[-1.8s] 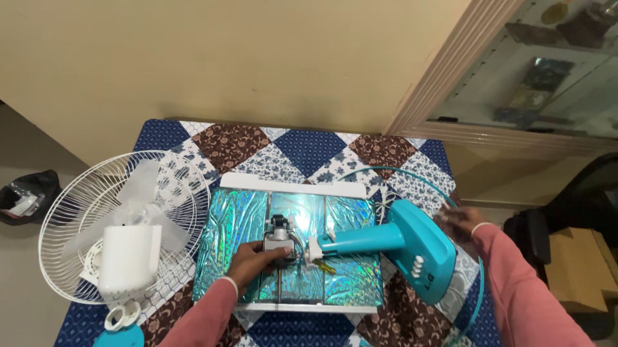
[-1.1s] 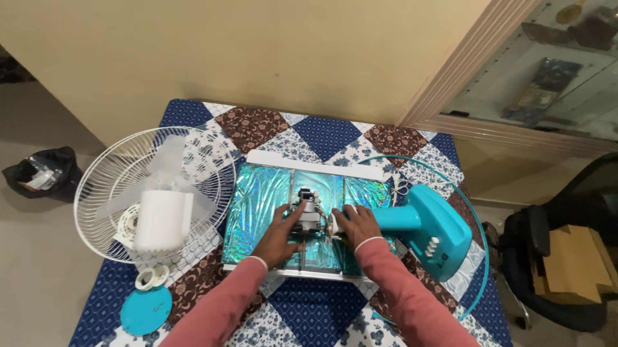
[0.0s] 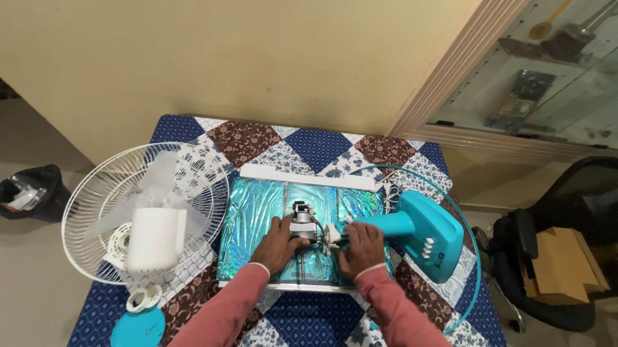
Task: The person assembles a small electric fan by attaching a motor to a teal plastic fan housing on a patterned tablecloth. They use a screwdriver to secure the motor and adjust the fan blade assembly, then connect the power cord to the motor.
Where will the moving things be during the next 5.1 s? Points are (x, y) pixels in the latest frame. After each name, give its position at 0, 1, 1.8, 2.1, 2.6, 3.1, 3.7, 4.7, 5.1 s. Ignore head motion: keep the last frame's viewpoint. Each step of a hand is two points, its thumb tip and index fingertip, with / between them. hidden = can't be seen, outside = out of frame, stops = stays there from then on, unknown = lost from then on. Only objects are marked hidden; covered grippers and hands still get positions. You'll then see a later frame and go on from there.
yellow-handled screwdriver: (334, 249) (254, 266) (377, 259) stops
left hand: (308, 239)/(291, 216) (235, 219)/(245, 224) (255, 242)/(256, 239) (249, 244)/(251, 242) (248, 253)/(248, 251) (241, 263)/(241, 260) (215, 273)/(216, 268) (198, 268)/(200, 264) (195, 272)/(195, 268)
right hand: (338, 250)/(343, 226) (249, 272)/(247, 265) (377, 266)/(383, 261) (383, 261)/(385, 261) (373, 261)/(377, 255) (371, 263)/(375, 260) (315, 267)/(320, 254) (334, 214)/(340, 204) (341, 220)/(325, 217)

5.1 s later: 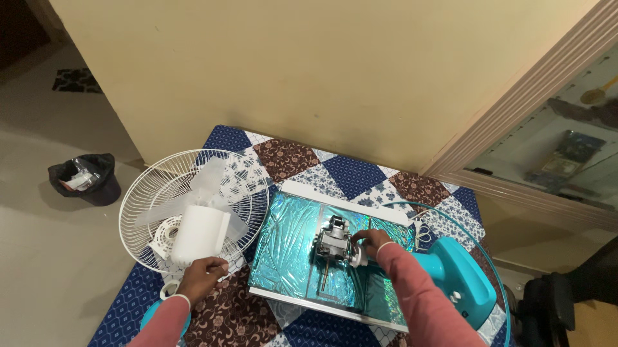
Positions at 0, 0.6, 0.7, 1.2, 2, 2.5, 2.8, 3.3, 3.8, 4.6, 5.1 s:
metal fan motor: (333, 242) (333, 242) (333, 242) (333, 238) (329, 244) (326, 240) (314, 242) (302, 245) (301, 249) (294, 258) (297, 255)
teal plastic fan stand: (439, 272) (443, 271) (441, 270) (440, 270) (446, 270) (452, 275) (452, 274) (448, 274) (447, 274) (439, 276) (420, 287)
left hand: (226, 268)/(225, 265) (257, 261)/(257, 255) (271, 256)/(269, 248) (334, 233)/(315, 232) (342, 242)/(323, 238) (338, 262)/(315, 227) (327, 268)/(303, 227) (319, 274)/(293, 234) (314, 271)/(295, 243) (309, 263)/(285, 262) (310, 263)/(289, 255)
right hand: (367, 245)/(352, 239) (395, 253)/(385, 239) (400, 261)/(391, 241) (402, 277)/(392, 244) (404, 266)/(400, 241) (410, 268)/(410, 246) (403, 266)/(404, 246) (399, 261)/(397, 245) (394, 276)/(388, 248) (385, 284)/(374, 249) (348, 272)/(352, 257)

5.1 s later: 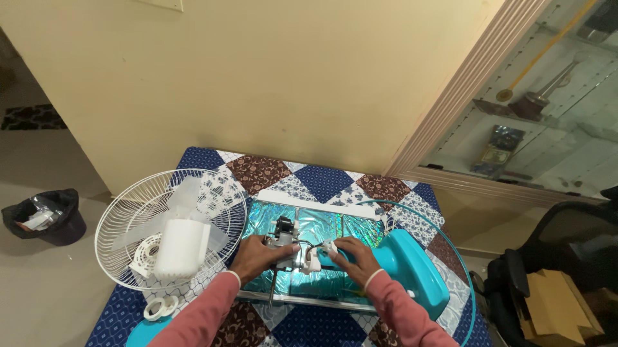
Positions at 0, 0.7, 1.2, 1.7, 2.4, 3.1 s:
metal fan motor: (284, 246) (289, 238) (289, 238) (292, 233) (295, 232) (303, 235)
teal plastic fan stand: (394, 264) (395, 266) (402, 258) (413, 249) (409, 244) (412, 262)
left hand: (296, 251)/(276, 251) (298, 247)/(277, 243) (301, 244)/(283, 245) (303, 239)/(293, 237) (305, 235)/(295, 238) (315, 243)/(302, 235)
right hand: (331, 257)/(333, 245) (345, 267)/(331, 234) (367, 270)/(348, 238) (379, 258)/(357, 230) (345, 238)/(352, 229) (335, 238)/(336, 233)

